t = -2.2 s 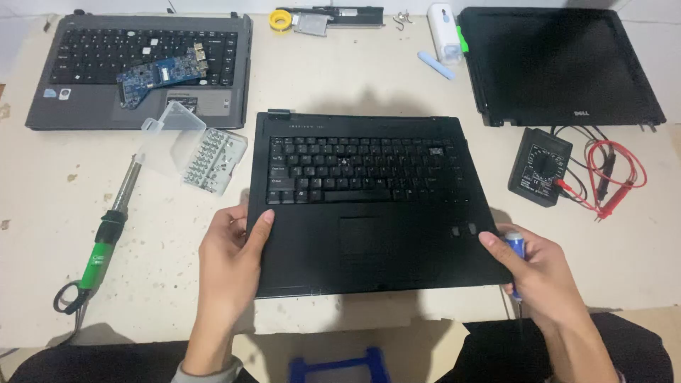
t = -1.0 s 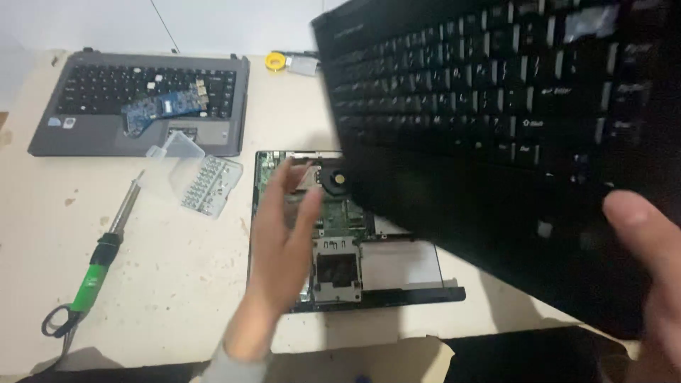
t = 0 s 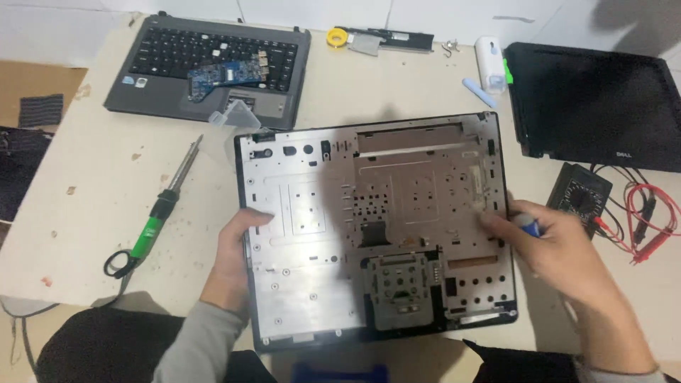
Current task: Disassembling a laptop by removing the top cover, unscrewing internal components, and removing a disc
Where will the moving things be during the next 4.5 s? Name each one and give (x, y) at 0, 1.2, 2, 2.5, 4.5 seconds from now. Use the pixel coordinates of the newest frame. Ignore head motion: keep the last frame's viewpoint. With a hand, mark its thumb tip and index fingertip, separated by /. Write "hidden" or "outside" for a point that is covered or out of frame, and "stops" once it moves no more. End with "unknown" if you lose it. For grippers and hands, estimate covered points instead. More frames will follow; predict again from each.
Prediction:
black laptop top cover with keyboard: (375, 229) (393, 73) (401, 34) (394, 64) (398, 55)
blue-handled screwdriver: (526, 226) (488, 91) (498, 87) (499, 116) (529, 235)
left hand: (268, 219)/(294, 196) (335, 42)/(315, 28) (326, 23)/outside (325, 47)/(309, 25) (230, 265)/(251, 254)
right hand: (482, 220)/(504, 248) (465, 81)/(476, 78) (468, 63)/(481, 65) (465, 81)/(484, 83) (505, 193)/(502, 177)

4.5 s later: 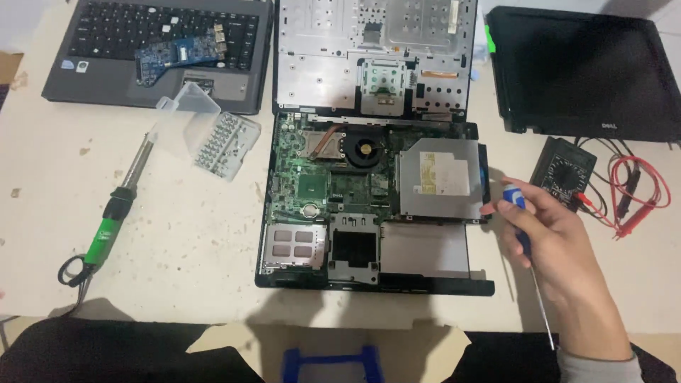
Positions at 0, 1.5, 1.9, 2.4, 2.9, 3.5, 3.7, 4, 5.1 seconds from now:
blue-handled screwdriver: (528, 250) (502, 192) (501, 192) (507, 198) (506, 200) (503, 165) (508, 150) (498, 151) (469, 171)
silver optical disc drive: (442, 181) (447, 177) (448, 177) (451, 176) (459, 176) (471, 173) (467, 175) (454, 172) (454, 172)
left hand: (166, 361)/(191, 345) (417, 228)/(397, 186) (416, 227)/(397, 176) (422, 223)/(414, 191) (451, 226)/(442, 176) (437, 198)/(442, 177) (428, 204)/(441, 178) (412, 214)/(415, 175) (401, 213)/(411, 195)
right hand: (502, 203)/(497, 183) (472, 191)/(481, 199) (464, 194)/(485, 196) (469, 198)/(490, 202) (469, 205)/(488, 204) (473, 163)/(490, 168) (473, 145)/(491, 154) (470, 148)/(490, 157) (487, 139)/(487, 156)

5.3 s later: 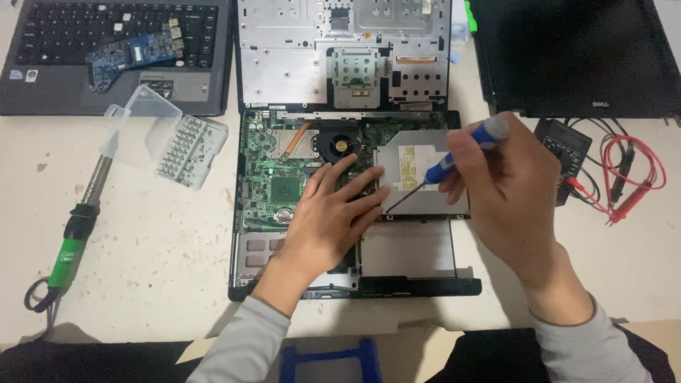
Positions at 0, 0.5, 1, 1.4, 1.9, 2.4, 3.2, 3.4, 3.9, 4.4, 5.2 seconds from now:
blue-handled screwdriver: (442, 169) (430, 178) (424, 180) (422, 174) (429, 172) (430, 177) (428, 170) (419, 185) (412, 194) (416, 183) (409, 176)
left hand: (379, 211)/(389, 191) (380, 212)/(390, 191) (381, 212)/(390, 191) (380, 212)/(389, 191) (379, 211)/(389, 190) (379, 212)/(389, 190) (381, 211)/(390, 189) (382, 211)/(391, 190) (383, 211)/(389, 195) (397, 220)/(399, 188) (396, 212)/(394, 206)
right hand: (460, 134)/(460, 154) (423, 164)/(432, 141) (420, 183)/(425, 132) (449, 146)/(431, 125) (461, 140)/(438, 112) (450, 148)/(442, 129) (461, 142)/(439, 108) (426, 155)/(427, 130) (433, 166)/(424, 149) (433, 156)/(422, 138) (425, 137)/(427, 110)

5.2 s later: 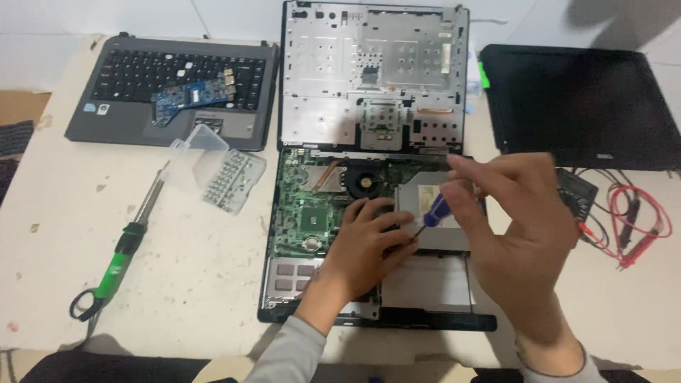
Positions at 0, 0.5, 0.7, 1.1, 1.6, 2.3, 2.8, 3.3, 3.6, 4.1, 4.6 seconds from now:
blue-handled screwdriver: (435, 215) (449, 210) (440, 213) (440, 210) (435, 207) (441, 207) (448, 210) (449, 215) stops
left hand: (415, 246)/(413, 240) (414, 247)/(412, 239) (414, 245)/(418, 226) (419, 261)/(418, 209) (417, 257)/(416, 221) (407, 246)/(411, 235) (404, 246)/(409, 234) (400, 242)/(410, 227) (409, 252)/(413, 220) (408, 259)/(412, 217) (414, 250)/(416, 224)
right hand: (450, 183)/(452, 161) (470, 183)/(452, 160) (430, 187)/(433, 163) (434, 190)/(431, 165) (430, 175)/(423, 155) (451, 180)/(438, 143) (458, 187)/(447, 148) (453, 198)/(444, 177) (462, 193)/(453, 172) (461, 196)/(452, 168) (465, 193)/(451, 174)

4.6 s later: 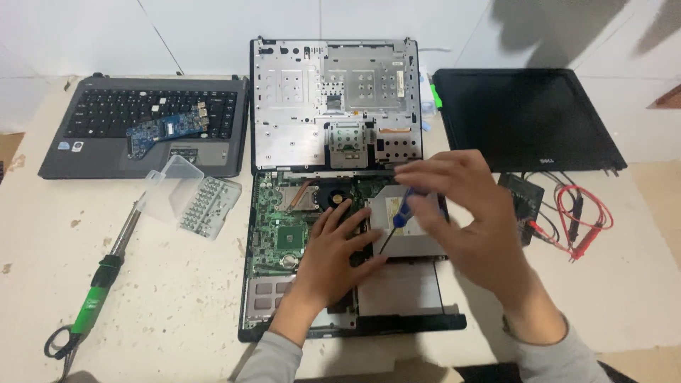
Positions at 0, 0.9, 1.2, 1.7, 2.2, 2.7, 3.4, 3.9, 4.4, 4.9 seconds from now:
left hand: (384, 259)/(383, 234) (384, 261)/(381, 227) (386, 264)/(381, 228) (386, 263)/(381, 228) (377, 267)/(381, 229) (381, 264)/(379, 254) (378, 268)/(377, 246) (379, 269)/(378, 249) (378, 269)/(378, 256) (379, 262)/(378, 257)
right hand: (409, 200)/(397, 184) (392, 208)/(390, 194) (408, 202)/(392, 177) (405, 202)/(393, 181) (391, 208)/(393, 180) (410, 196)/(400, 169) (401, 202)/(399, 169) (419, 194)/(403, 175) (413, 201)/(402, 188) (396, 206)/(393, 189)

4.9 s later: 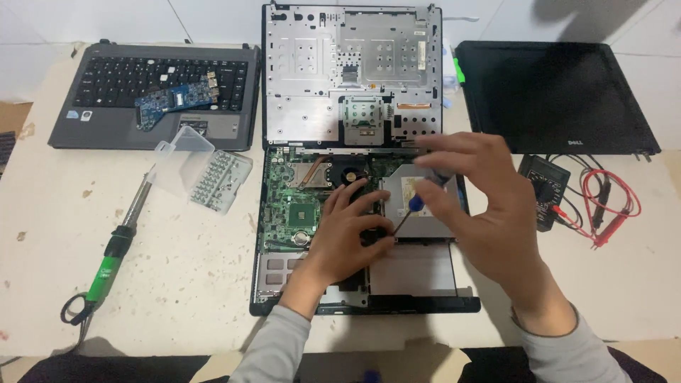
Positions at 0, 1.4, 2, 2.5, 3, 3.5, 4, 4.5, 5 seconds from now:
blue-handled screwdriver: (417, 203) (500, 185) (488, 195) (476, 197) (540, 208) (471, 195) (478, 194) (477, 190) (474, 188)
left hand: (394, 241)/(393, 236) (277, 185)/(275, 184) (217, 190)/(212, 193) (208, 188)/(211, 187) (278, 206)/(277, 197) (412, 246)/(383, 203) (415, 243)/(391, 209) (409, 237)/(394, 210) (414, 239)/(402, 214)
right hand: (421, 182)/(419, 163) (551, 112)/(556, 133) (506, 130)/(497, 130) (515, 153)/(510, 132) (569, 134)/(544, 117) (443, 193)/(461, 186) (443, 202)/(461, 195) (452, 187)/(461, 193) (453, 176)/(459, 187)

